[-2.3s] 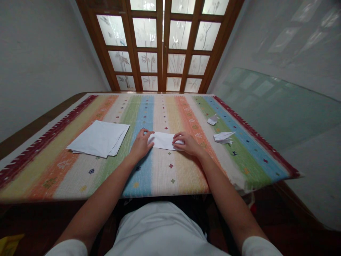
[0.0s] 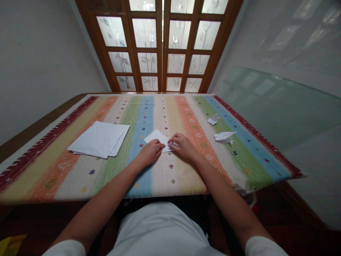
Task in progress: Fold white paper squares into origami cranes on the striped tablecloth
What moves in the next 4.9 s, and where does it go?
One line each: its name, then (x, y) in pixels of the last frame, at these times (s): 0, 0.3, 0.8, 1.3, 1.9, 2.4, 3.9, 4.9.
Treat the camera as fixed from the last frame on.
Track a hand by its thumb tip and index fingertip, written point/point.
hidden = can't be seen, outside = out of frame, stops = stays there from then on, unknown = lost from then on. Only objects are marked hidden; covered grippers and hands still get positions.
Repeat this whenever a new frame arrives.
partly folded white origami paper: (160, 139) (160, 139) (164, 141) (161, 135) (160, 137) (161, 135) (171, 152) (174, 149)
left hand: (162, 148)/(166, 149) (162, 149)/(166, 149) (167, 156)/(165, 149) (163, 140)/(162, 140) (154, 132)/(150, 129) (159, 138)/(159, 131) (165, 151)/(171, 141) (162, 153)/(165, 151)
right hand: (169, 145)/(167, 145) (169, 149)/(167, 146) (171, 145)/(169, 140) (177, 137)/(174, 129) (172, 144)/(167, 130) (170, 143)/(169, 143) (169, 142)/(169, 143) (174, 139)/(176, 140)

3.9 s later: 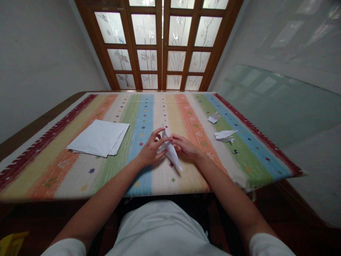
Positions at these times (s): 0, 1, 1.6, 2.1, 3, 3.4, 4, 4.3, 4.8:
partly folded white origami paper: (171, 151) (174, 147) (169, 137) (169, 137) (165, 138) (165, 138) (166, 138) (166, 140) (167, 148)
left hand: (166, 149)/(172, 139) (162, 152)/(165, 150) (159, 142)/(155, 144) (165, 142)/(157, 129) (165, 151)/(163, 138) (166, 150)/(163, 138) (166, 150)/(163, 137) (166, 151)/(163, 139) (164, 158)/(167, 153)
right hand: (169, 141)/(169, 142) (174, 137)/(176, 139) (178, 132)/(181, 134) (172, 139)/(172, 138) (170, 140)/(165, 138) (170, 139)/(166, 138) (176, 143)/(165, 138) (176, 144)/(169, 142) (172, 158)/(171, 156)

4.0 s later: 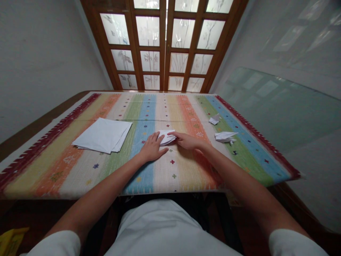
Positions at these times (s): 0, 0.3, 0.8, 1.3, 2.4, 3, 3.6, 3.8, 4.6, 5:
partly folded white origami paper: (167, 137) (167, 139) (168, 147) (168, 146) (169, 149) stops
left hand: (167, 149)/(164, 137) (167, 151)/(165, 139) (165, 157)/(168, 152) (168, 158)/(166, 157) (164, 152)/(166, 152) (165, 151)/(165, 151) (162, 147)/(166, 144) (163, 150)/(165, 146) (168, 159)/(168, 147) (168, 159)/(168, 147)
right hand: (177, 143)/(166, 138) (177, 144)/(171, 141) (172, 157)/(172, 156) (171, 157)/(168, 154) (171, 148)/(171, 144) (173, 145)/(170, 141) (172, 147)/(170, 144) (176, 144)/(173, 140) (174, 146)/(174, 144) (175, 143)/(174, 144)

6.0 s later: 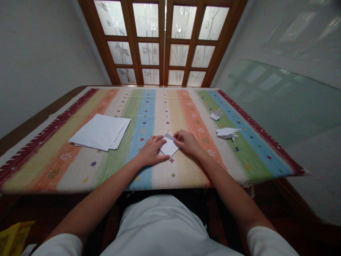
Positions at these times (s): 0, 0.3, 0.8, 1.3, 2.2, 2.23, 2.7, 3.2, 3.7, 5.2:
left hand: (169, 158)/(167, 144) (169, 156)/(168, 143) (163, 147)/(165, 144) (164, 148)/(166, 146) (171, 161)/(166, 155) (171, 161)/(166, 155) (166, 153)/(167, 150) (165, 152)/(166, 144) (166, 152)/(167, 149) (165, 147)/(163, 141)
right hand: (175, 142)/(173, 139) (173, 142)/(171, 143) (172, 149)/(170, 145) (173, 151)/(172, 139) (172, 157)/(174, 154) (172, 156)/(174, 154) (172, 149)/(170, 143) (173, 145)/(169, 142) (172, 154)/(172, 149) (174, 142)/(174, 140)

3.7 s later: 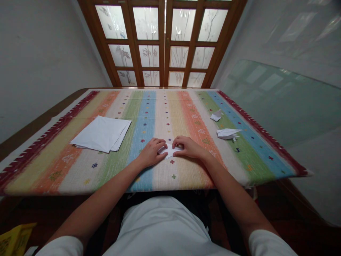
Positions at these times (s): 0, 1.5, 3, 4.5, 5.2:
partly folded white origami paper: (170, 150) (166, 144) (167, 143) (169, 143) (165, 142)
left hand: (166, 153)/(167, 150) (166, 149)/(163, 142) (159, 145)/(164, 140) (168, 154)/(165, 137) (169, 150)/(165, 136)
right hand: (173, 155)/(173, 150) (174, 143)/(175, 141) (176, 142)/(173, 143) (173, 135)/(174, 139) (168, 151)/(164, 140)

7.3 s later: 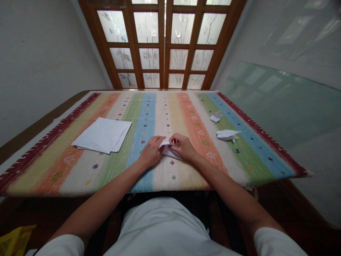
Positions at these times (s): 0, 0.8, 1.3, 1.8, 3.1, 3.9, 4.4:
left hand: (163, 145)/(167, 139) (164, 147)/(168, 141) (167, 149)/(169, 140) (165, 149)/(166, 149) (159, 148)/(165, 148) (168, 155)/(168, 143) (168, 155)/(168, 142)
right hand: (170, 147)/(171, 145) (170, 148)/(170, 148) (169, 149)/(165, 142) (172, 143)/(172, 144) (170, 150)/(172, 153) (175, 143)/(175, 141) (177, 141)/(175, 140)

